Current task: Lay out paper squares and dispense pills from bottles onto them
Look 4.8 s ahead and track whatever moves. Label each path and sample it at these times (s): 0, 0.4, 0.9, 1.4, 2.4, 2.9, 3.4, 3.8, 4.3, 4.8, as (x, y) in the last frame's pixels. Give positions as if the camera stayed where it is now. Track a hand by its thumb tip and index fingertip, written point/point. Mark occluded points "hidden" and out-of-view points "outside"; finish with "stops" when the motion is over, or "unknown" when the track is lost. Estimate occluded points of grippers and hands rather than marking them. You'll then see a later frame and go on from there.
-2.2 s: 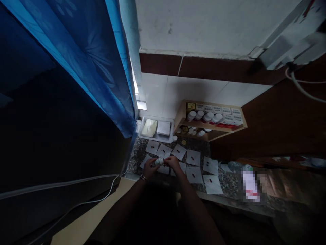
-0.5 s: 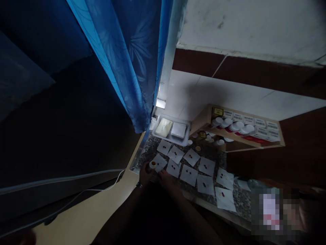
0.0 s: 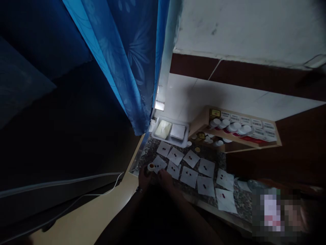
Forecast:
small white pill bottle: (150, 167) (156, 162) (187, 157) (189, 157) (179, 176) (180, 176) (179, 175) (179, 176) (178, 175) (184, 171)
small white bottle cap: (197, 149) (197, 149) (198, 150) (200, 152) (180, 173) (181, 174) (180, 174) (180, 175) (180, 175) (186, 169)
left hand: (152, 172)/(147, 165) (158, 166)/(154, 160) (187, 161)/(186, 155) (188, 162)/(188, 155) (177, 180)/(178, 172) (177, 179)/(179, 172) (176, 179)/(179, 171) (177, 180)/(179, 173) (177, 180)/(178, 172) (183, 175)/(182, 167)
right hand: (159, 174)/(158, 174) (167, 166)/(165, 166) (198, 152)/(197, 150) (200, 152)/(200, 150) (181, 177)/(183, 175) (183, 175)/(185, 177) (184, 174)/(184, 174) (183, 178)/(183, 174) (184, 179)/(180, 173) (187, 174)/(185, 166)

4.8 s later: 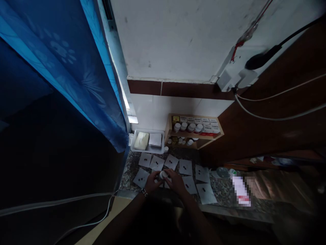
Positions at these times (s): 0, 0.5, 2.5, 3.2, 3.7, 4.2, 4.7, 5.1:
small white pill bottle: (161, 176) (174, 157) (170, 152) stops
small white bottle cap: (163, 174) (173, 154) (171, 150) stops
dark blue pill bottle with white neck: hidden hidden (163, 188) (152, 188) (148, 186) (148, 185) (146, 183) (151, 178)
wide white bottle lid: hidden hidden (163, 185) (152, 187) (149, 184) (148, 183) (146, 181) (152, 176)
left hand: (163, 181)/(162, 173) (155, 177)/(156, 169) unknown
right hand: (165, 178)/(162, 171) (174, 159)/(174, 153) (160, 186)/(165, 184) (155, 187)/(155, 178) (166, 173)/(168, 167) (170, 168)/(170, 165) (170, 160)/(169, 156) (152, 175)/(155, 173)

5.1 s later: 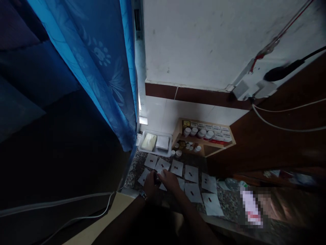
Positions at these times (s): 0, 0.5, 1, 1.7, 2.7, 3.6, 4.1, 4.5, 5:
wide white bottle lid: (159, 177) (162, 179) (165, 179) (186, 160) (187, 157) stops
left hand: (159, 182)/(156, 172) (159, 187)/(159, 177) (161, 186)/(164, 175) (158, 186)/(159, 174) (156, 188)/(157, 176) (157, 184)/(160, 172) (156, 185)/(157, 173) (156, 188)/(158, 176) (153, 188)/(155, 176)
right hand: (159, 176)/(161, 175) (161, 181)/(161, 172) (169, 185)/(163, 178) (185, 162)/(186, 160) (161, 187)/(158, 187) (166, 170)/(158, 172) (166, 177)/(166, 175) (165, 185)/(163, 184) (162, 183)/(160, 183)

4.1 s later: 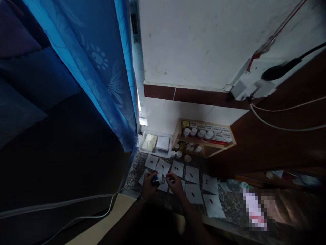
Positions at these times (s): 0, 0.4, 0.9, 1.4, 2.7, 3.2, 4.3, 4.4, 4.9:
dark blue pill bottle with white neck: (158, 180) (157, 183) (154, 182) (152, 179) (150, 178) (157, 183) (152, 179) (153, 178) (160, 187)
left hand: (156, 186)/(157, 173) (155, 189)/(158, 177) (153, 189)/(155, 177) (152, 185)/(152, 174) (149, 184)/(150, 173) (156, 190)/(158, 178) (152, 185)/(152, 174) (153, 185)/(153, 174) (159, 193)/(162, 182)
right hand: (166, 178)/(166, 175) (165, 186)/(163, 185) (162, 184)/(160, 184) (159, 180)/(157, 180) (155, 180)/(153, 180) (163, 185)/(161, 185) (168, 168)/(166, 167) (166, 172)/(165, 171) (168, 189)/(165, 189)

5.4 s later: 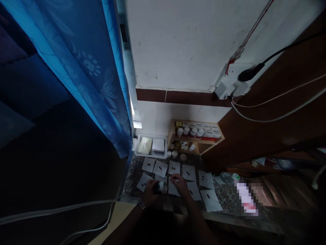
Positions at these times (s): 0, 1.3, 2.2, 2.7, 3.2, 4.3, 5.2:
dark blue pill bottle with white neck: (159, 187) (163, 190) (165, 191) (168, 188) (165, 189) (170, 192) (186, 187)
left hand: (159, 194)/(160, 182) (163, 197)/(165, 185) (166, 199)/(168, 186) (169, 196)/(169, 183) (165, 197)/(165, 184) (169, 199)/(172, 186) (185, 195)/(186, 182)
right hand: (171, 179)/(170, 180) (171, 192)/(169, 191) (172, 193)/(170, 191) (176, 183)/(173, 183) (190, 170)/(188, 170) (176, 194)/(173, 193) (207, 181)/(205, 181)

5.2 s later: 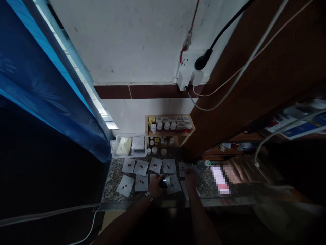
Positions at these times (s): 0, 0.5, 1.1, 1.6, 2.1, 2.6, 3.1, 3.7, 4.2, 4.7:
dark blue pill bottle with white neck: (165, 182) (166, 191) (166, 192) (166, 194) (156, 192) (152, 193) (154, 193) (151, 191) (147, 191) (145, 193)
left hand: (164, 190)/(164, 177) (164, 196)/(167, 184) (165, 198)/(167, 186) (163, 199)/(165, 187) (155, 197)/(157, 186) (151, 198)/(153, 187) (152, 200)/(153, 187) (149, 196)/(151, 185) (146, 197)/(147, 186) (145, 199)/(145, 187)
right hand: (185, 171)/(184, 171) (171, 194)/(169, 193) (173, 193)/(171, 193) (189, 189)/(187, 189) (162, 194)/(159, 193) (156, 194)/(153, 192) (174, 181)/(172, 181) (157, 193)/(153, 193) (153, 194)/(150, 192) (150, 190)/(148, 192)

